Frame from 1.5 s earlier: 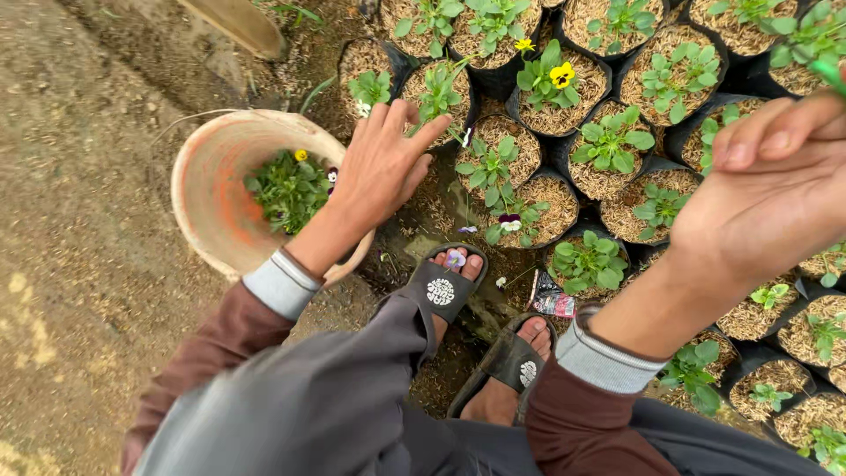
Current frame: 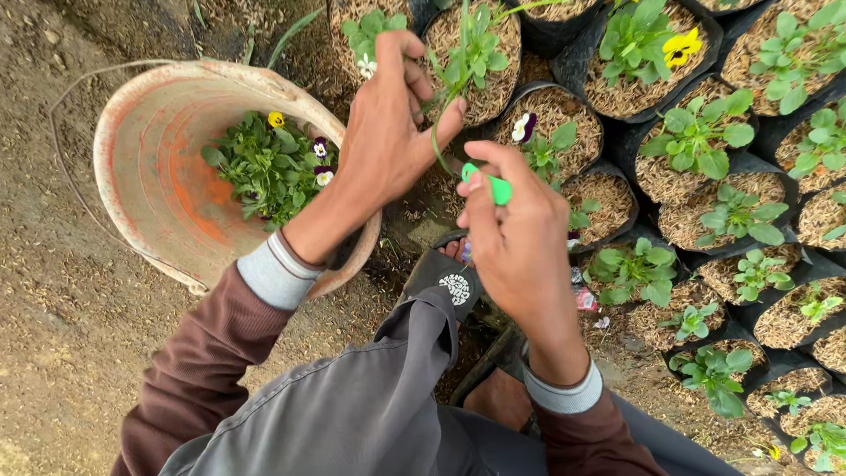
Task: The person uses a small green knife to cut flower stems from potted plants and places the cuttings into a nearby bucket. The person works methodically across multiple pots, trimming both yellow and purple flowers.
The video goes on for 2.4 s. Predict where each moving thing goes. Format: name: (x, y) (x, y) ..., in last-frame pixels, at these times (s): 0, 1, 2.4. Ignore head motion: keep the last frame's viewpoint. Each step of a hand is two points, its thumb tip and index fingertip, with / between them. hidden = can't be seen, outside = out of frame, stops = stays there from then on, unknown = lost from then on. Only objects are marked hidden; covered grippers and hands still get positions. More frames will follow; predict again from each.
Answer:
small green knife: (484, 182) (521, 157) (515, 129)
left hand: (462, 105)/(418, 56) (470, 83)/(455, 79) (457, 95)/(445, 88)
right hand: (476, 178)/(472, 151) (503, 142)/(509, 134) (498, 112)/(499, 95)

